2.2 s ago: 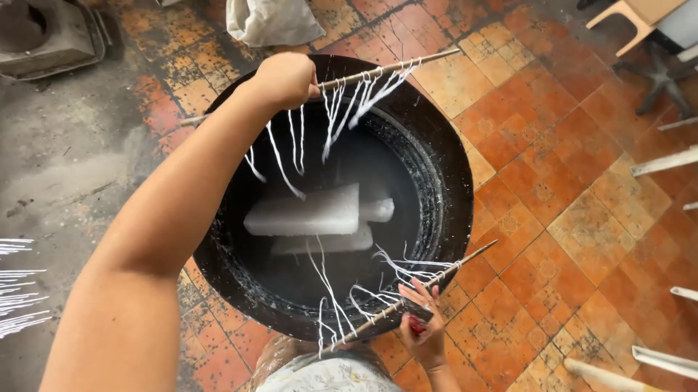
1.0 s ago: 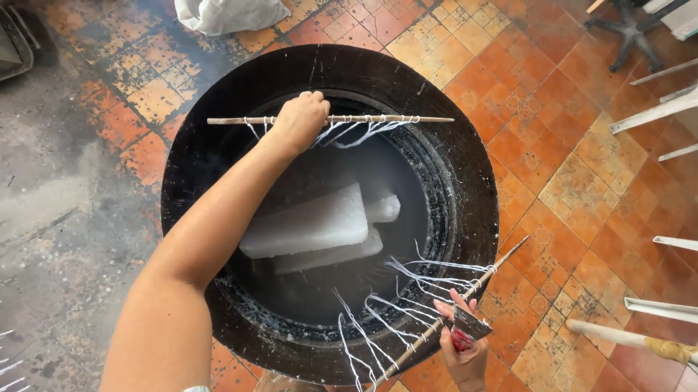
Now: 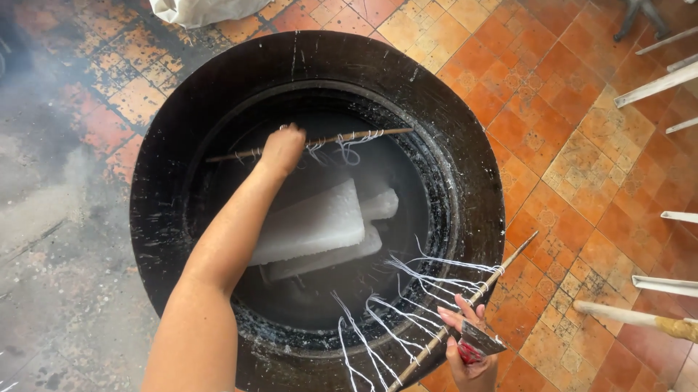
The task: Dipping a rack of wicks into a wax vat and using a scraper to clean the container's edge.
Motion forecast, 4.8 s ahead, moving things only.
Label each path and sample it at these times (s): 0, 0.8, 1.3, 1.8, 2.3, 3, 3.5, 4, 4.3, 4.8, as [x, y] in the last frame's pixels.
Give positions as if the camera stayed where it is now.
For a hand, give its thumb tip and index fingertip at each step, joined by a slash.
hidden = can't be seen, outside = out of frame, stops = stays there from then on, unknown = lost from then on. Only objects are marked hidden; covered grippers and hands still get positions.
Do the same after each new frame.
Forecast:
wooden stick with white wicks: [311, 144] [319, 155] [315, 145] [316, 156] [319, 151] [325, 157] [326, 160] [325, 152] [328, 155] [325, 159]
metal scraper with red handle: [474, 346] [473, 346] [473, 347] [448, 324] [401, 315] [397, 311] [402, 310] [400, 309] [398, 304] [406, 319]
left hand: [289, 144]/[296, 143] [299, 155]/[305, 155] [294, 145]/[300, 140] [311, 157]/[304, 155] [308, 150]/[309, 146] [318, 158]/[314, 155] [321, 160]/[315, 156] [316, 152]/[314, 152] [315, 155]/[313, 156] [312, 158]/[311, 160]
right hand: [453, 336]/[444, 318] [451, 338]/[442, 320] [443, 339]/[437, 318] [412, 318]/[409, 292] [377, 310]/[369, 288] [374, 307]/[367, 283] [379, 307]/[371, 281] [378, 305]/[370, 281] [378, 297]/[368, 278] [385, 310]/[378, 288]

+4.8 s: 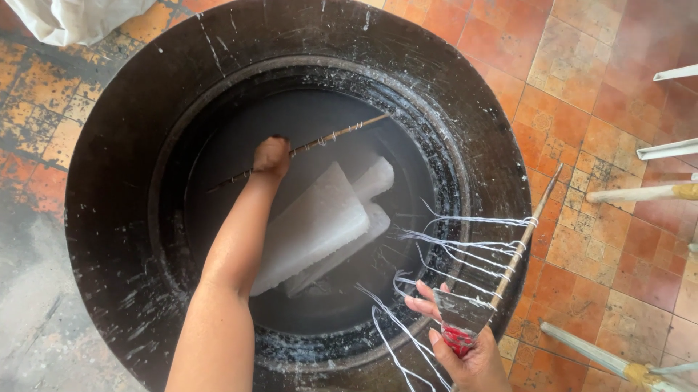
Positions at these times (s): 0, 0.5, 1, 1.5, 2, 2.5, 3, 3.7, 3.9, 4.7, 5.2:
wooden stick with white wicks: [299, 149] [288, 131] [340, 309] [370, 351] [376, 372] outside outside outside outside outside outside
metal scraper with red handle: [459, 331] [579, 265] [526, 276] [530, 257] [504, 260] outside outside [578, 371] [560, 359] outside outside
left hand: [284, 153]/[284, 155] [263, 134]/[263, 134] [311, 316]/[308, 313] outside outside outside outside outside outside outside outside
right hand: [431, 330]/[413, 302] [520, 278]/[522, 249] [519, 296]/[502, 262] [519, 293]/[523, 252] [504, 288]/[501, 253] outside/[498, 391] outside outside/[566, 363] [546, 389]/[556, 353] outside outside

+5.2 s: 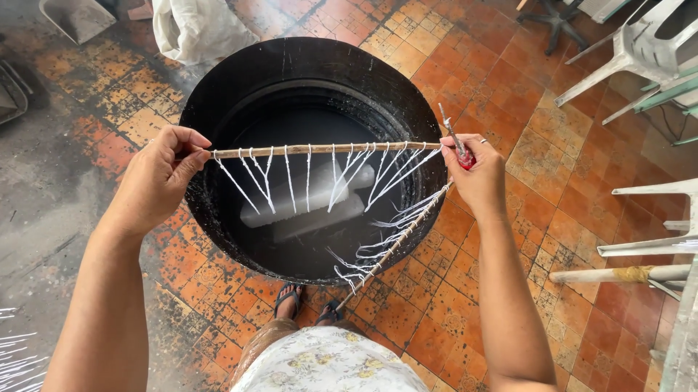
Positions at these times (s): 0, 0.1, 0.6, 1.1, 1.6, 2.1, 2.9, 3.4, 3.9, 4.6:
wooden stick with white wicks: [338, 148] [339, 149] [342, 146] [341, 127] [334, 102] [307, 19] [302, 51] [296, 39] [301, 42] [323, 72]
metal scraper with red handle: [458, 145] [454, 147] [465, 144] [441, 173] [407, 175] [375, 177] [372, 149] [353, 186] [365, 129] [439, 136]
left hand: [203, 155]/[204, 147] [204, 156]/[205, 147] [205, 152]/[207, 145] [198, 146]/[201, 139] [177, 132]/[176, 122] [102, 67]/[95, 52] [114, 100]/[106, 88] [101, 93]/[93, 82] [111, 96]/[100, 86] [152, 112]/[144, 102]
right hand: [444, 149]/[441, 143] [444, 150]/[444, 142] [457, 149]/[456, 143] [431, 188]/[433, 189] [402, 183]/[406, 190] [375, 185]/[382, 191] [369, 157]/[371, 166] [358, 194]/[363, 200] [364, 142]/[365, 148] [404, 137]/[406, 133]

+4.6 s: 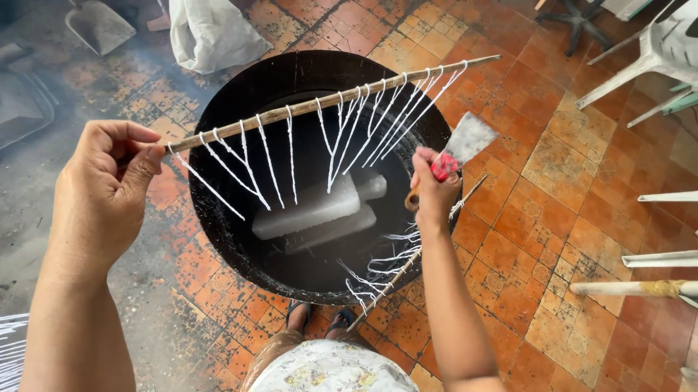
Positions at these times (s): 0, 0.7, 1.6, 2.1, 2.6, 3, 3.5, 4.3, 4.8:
wooden stick with white wicks: [330, 100] [353, 107] [359, 114] [359, 121] [368, 114] [365, 123] [370, 112] stops
metal scraper with red handle: [452, 157] [449, 141] [454, 165] [453, 150] [444, 166] [420, 168] [386, 206] [384, 192] [380, 204]
left hand: [158, 148]/[150, 138] [180, 152]/[174, 140] [188, 155]/[180, 145] [188, 159]/[181, 149] [183, 159]/[175, 144] [192, 165]/[184, 152] [191, 158]/[182, 146] [193, 160]/[187, 147] [198, 158]/[195, 147]
right hand: [415, 158]/[417, 153] [421, 139]/[420, 135] [427, 161]/[429, 150] [429, 148]/[424, 149] [416, 165]/[429, 150] [403, 173]/[410, 168] [387, 227]/[395, 222] [383, 198]/[387, 206] [381, 218]/[382, 229]

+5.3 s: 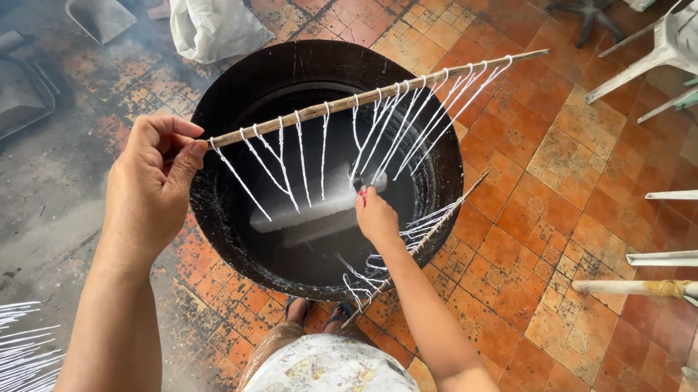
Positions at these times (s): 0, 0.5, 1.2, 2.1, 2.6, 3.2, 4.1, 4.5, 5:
metal scraper with red handle: [360, 188] [383, 179] [352, 212] [361, 189] [368, 211] [398, 185] [312, 194] [308, 222] [338, 186]
left hand: [200, 146]/[195, 134] [207, 145]/[202, 137] [207, 144]/[203, 136] [207, 147]/[203, 139] [197, 153]/[191, 144] [193, 159]/[191, 149] [224, 152]/[222, 151] [226, 143]/[222, 141] [228, 139]/[225, 138]
right hand: [360, 196]/[366, 205] [380, 197]/[380, 208] [355, 218]/[362, 224] [360, 197]/[366, 209] [369, 221]/[375, 232] [398, 191]/[402, 201] [309, 209]/[318, 207] [307, 232]/[320, 233] [333, 203]/[339, 210]

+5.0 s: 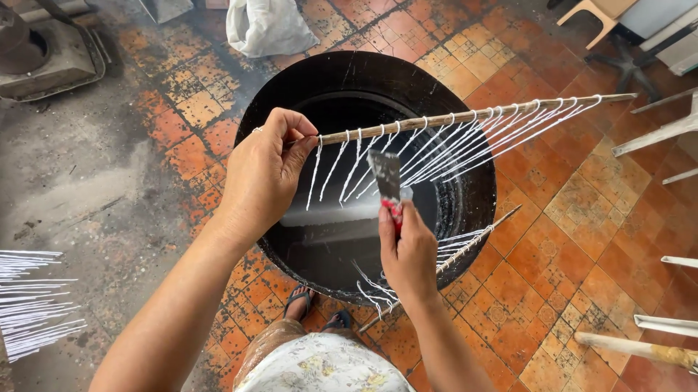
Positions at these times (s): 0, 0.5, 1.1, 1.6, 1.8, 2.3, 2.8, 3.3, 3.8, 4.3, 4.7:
wooden stick with white wicks: [461, 117] [467, 124] [461, 121] [465, 133] [467, 139] [470, 143] [474, 145] [479, 150] [483, 153] [477, 153] [481, 149]
metal scraper with red handle: [389, 196] [347, 219] [431, 240] [564, 155] [557, 158] [551, 169] [601, 174] [615, 169] [612, 182] [569, 179] [563, 188]
left hand: [311, 136]/[309, 134] [311, 142]/[309, 140] [304, 143]/[302, 139] [308, 152]/[308, 151] [310, 153]/[310, 152] [317, 159]/[315, 156] [315, 161]/[313, 158] [313, 164]/[313, 163] [313, 163]/[313, 163] [317, 163]/[317, 163] [319, 160]/[319, 159]
right hand: [383, 211]/[384, 219] [344, 227]/[355, 231] [439, 268]/[437, 255] [505, 167]/[506, 180] [504, 171]/[505, 177] [501, 177]/[502, 176] [531, 176]/[537, 172] [553, 172]/[562, 165] [540, 181]/[551, 176] [510, 188]/[513, 190] [510, 196]/[513, 194]

